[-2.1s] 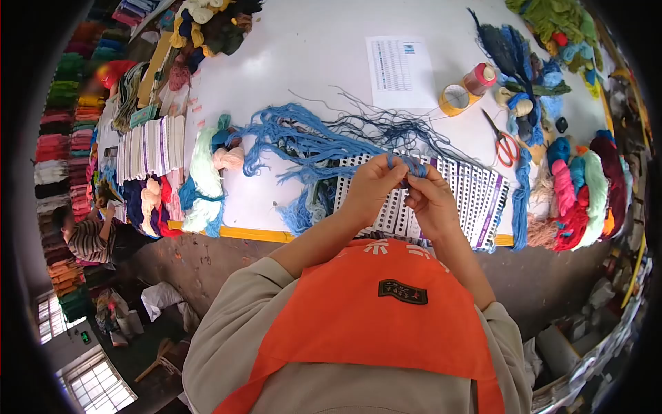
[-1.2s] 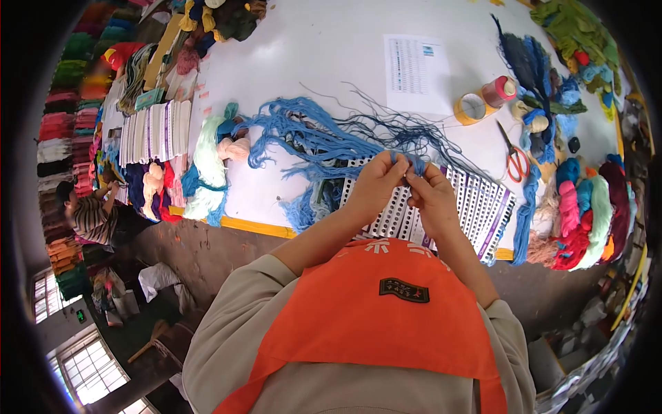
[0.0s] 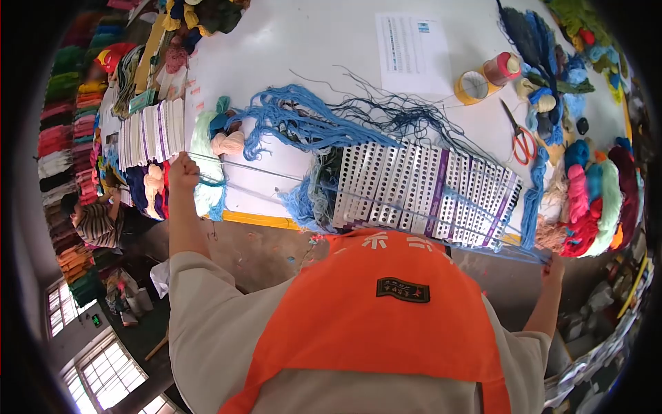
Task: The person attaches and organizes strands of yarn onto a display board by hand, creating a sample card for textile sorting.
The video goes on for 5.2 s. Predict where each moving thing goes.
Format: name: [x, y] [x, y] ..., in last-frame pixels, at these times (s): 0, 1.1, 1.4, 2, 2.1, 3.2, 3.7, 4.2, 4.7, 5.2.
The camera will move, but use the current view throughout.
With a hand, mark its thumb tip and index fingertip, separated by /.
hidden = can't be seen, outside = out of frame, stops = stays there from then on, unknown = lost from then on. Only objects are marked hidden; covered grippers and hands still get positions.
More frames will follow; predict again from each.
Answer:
thin bunch of blue yarn strands: [455, 199] [423, 188] [436, 190] [466, 204] [465, 212] [385, 239] [434, 216] [510, 211] [486, 188] [487, 186]
left hand: [184, 149]/[183, 156] [409, 188]/[405, 188] [404, 192]/[399, 190] [239, 169]/[243, 164] [201, 160]/[206, 157] [380, 256]/[379, 245] [374, 198]/[381, 199] [385, 139]/[387, 140] [411, 146]/[410, 149] [404, 141]/[403, 141]
right hand: [554, 252]/[551, 253] [434, 194]/[436, 190] [418, 186]/[421, 186] [508, 203]/[510, 205] [512, 211]/[515, 212] [391, 256]/[386, 239] [508, 230]/[507, 224] [479, 181]/[478, 177] [422, 145]/[423, 142] [426, 145]/[425, 139]

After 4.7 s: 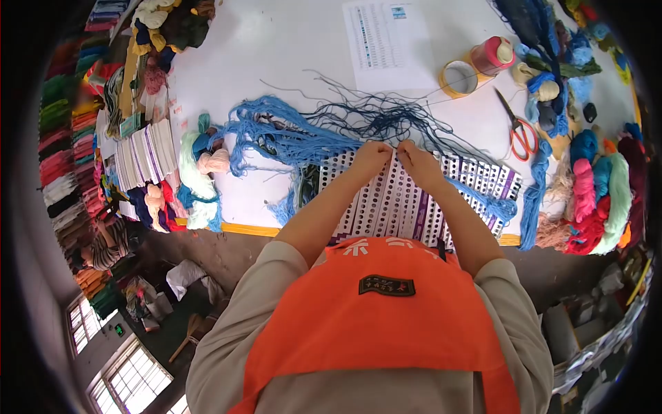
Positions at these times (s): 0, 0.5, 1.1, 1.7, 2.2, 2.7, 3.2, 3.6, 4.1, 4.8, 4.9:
thin bunch of blue yarn strands: [476, 197] [476, 195] [473, 192] [383, 153] [313, 142] hidden hidden hidden hidden hidden hidden
thick blue yarn skein: [535, 194] [535, 194] [535, 194] [535, 194] [535, 194] [535, 194] [535, 194] [535, 194] [532, 193] [579, 240] [583, 252]
left hand: [391, 154]/[391, 156] [383, 150]/[383, 148] [387, 152]/[391, 152] [358, 147]/[357, 155] [208, 147]/[213, 135] [304, 229]/[314, 199] [254, 254]/[265, 252] [326, 285]/[341, 281] [423, 301]/[429, 293] [429, 283]/[434, 272] [430, 290]/[434, 271]
right hand: [401, 154]/[402, 150] [406, 154]/[406, 145] [404, 158]/[405, 145] [404, 149]/[406, 149] [404, 153]/[409, 144] [332, 250]/[331, 252] [370, 274]/[374, 263] [508, 225]/[515, 217] [552, 172]/[553, 162] [592, 248]/[605, 240] [593, 266]/[608, 257]

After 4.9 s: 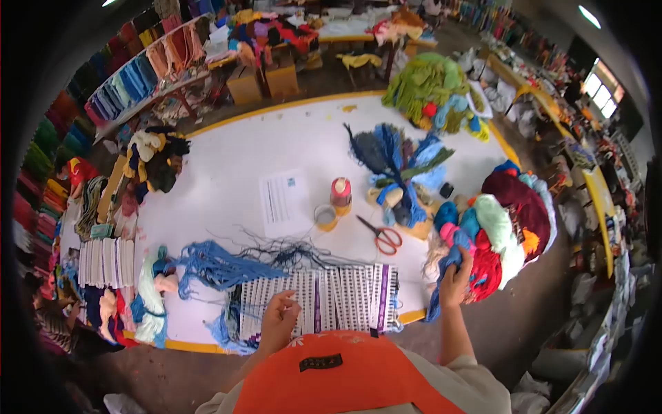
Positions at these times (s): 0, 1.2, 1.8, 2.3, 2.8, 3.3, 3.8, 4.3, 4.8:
thick blue yarn skein: [448, 269] [279, 302] [259, 304] [269, 310] [260, 301] [284, 312] [268, 307] [271, 308] [275, 313]
left hand: [296, 308]/[295, 296] [260, 326]/[270, 311] [224, 313]/[225, 306] [249, 322]/[252, 317] [227, 302]/[229, 299] [250, 326]/[254, 322] [239, 321]/[238, 311] [238, 325]/[238, 316] [233, 322]/[251, 332]
right hand: [454, 266]/[459, 250] [266, 328]/[267, 317] [248, 322]/[246, 315] [252, 321]/[244, 309] [254, 314]/[251, 308] [281, 320]/[269, 309] [267, 327]/[258, 304] [267, 320]/[259, 306] [266, 326]/[259, 314]

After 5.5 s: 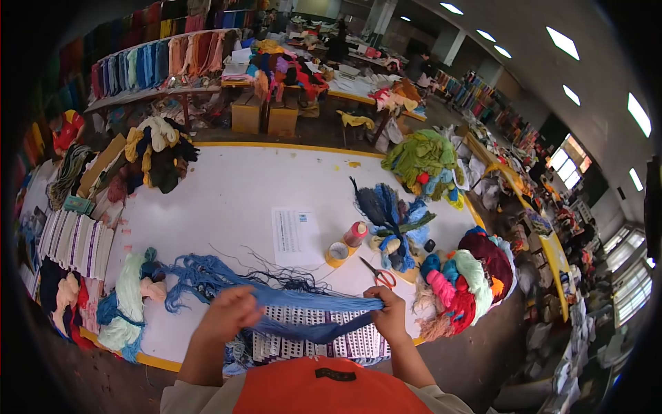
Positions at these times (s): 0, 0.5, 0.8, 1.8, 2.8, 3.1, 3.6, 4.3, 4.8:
thick blue yarn skein: [305, 307] [257, 293] [245, 288] [256, 291] [293, 302] [272, 289] [286, 296] stops
left hand: [251, 299]/[261, 300] [149, 277]/[164, 282] [118, 252]/[127, 257] [223, 273]/[228, 276] [311, 303]/[329, 303] [288, 267]/[317, 269] [318, 289]/[335, 289] [311, 285]/[331, 291] [313, 289]/[323, 292]
right hand: [371, 301]/[369, 295] [389, 294]/[390, 291] [412, 292]/[408, 294] [393, 300]/[391, 288] [320, 317]/[318, 301] [324, 315]/[321, 306] [321, 305]/[319, 302] [321, 303]/[319, 303] [337, 292]/[333, 295]

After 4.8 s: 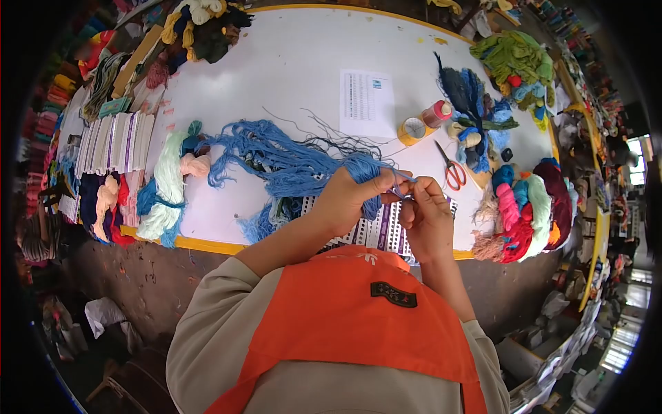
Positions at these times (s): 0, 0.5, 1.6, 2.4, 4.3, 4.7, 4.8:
thick blue yarn skein: [346, 173] [346, 174] [347, 176] [347, 175] [275, 164] [301, 155] [305, 155]
left hand: [393, 174]/[403, 181] [390, 170]/[411, 180] [397, 179]/[411, 183] [392, 173]/[410, 178] [190, 121]/[195, 120] [281, 134]/[289, 135] [336, 153]/[340, 158]
right hand: [421, 185]/[414, 187] [390, 198]/[389, 194] [403, 191]/[400, 189] [406, 191]/[400, 184] [511, 224]/[509, 228] [475, 208]/[473, 206] [437, 193]/[434, 193]

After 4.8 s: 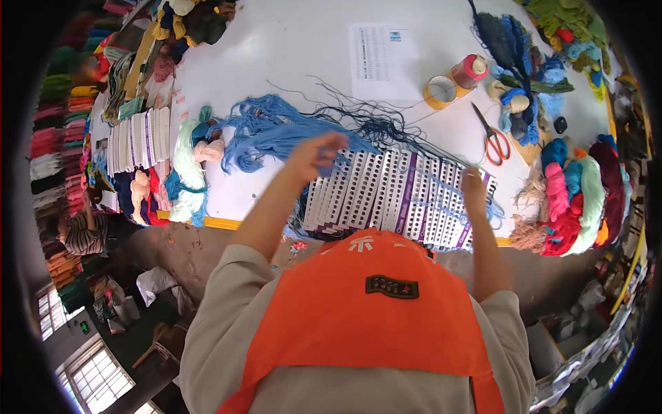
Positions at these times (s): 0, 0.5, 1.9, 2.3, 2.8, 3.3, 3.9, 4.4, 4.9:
thick blue yarn skein: [295, 142] [324, 140] [327, 145] [309, 136] [295, 125] [301, 129] [318, 155] [309, 165] [305, 164]
few loose blue yarn strands: [465, 202] [455, 189] [404, 171] [350, 141] [329, 131] hidden hidden hidden hidden
left hand: [331, 135]/[338, 139] [389, 155]/[388, 156] [385, 169]/[388, 164] [297, 120]/[301, 130] [245, 100]/[255, 105] [321, 120]/[342, 128] [367, 156]/[392, 156] [352, 161]/[392, 165] [363, 172]/[383, 169]
right hand: [468, 174]/[466, 173] [398, 154]/[398, 152] [398, 160]/[398, 150] [398, 149]/[401, 154] [397, 149]/[401, 153] [380, 151]/[385, 150] [389, 176]/[387, 175] [370, 185]/[371, 180] [387, 179]/[382, 180]

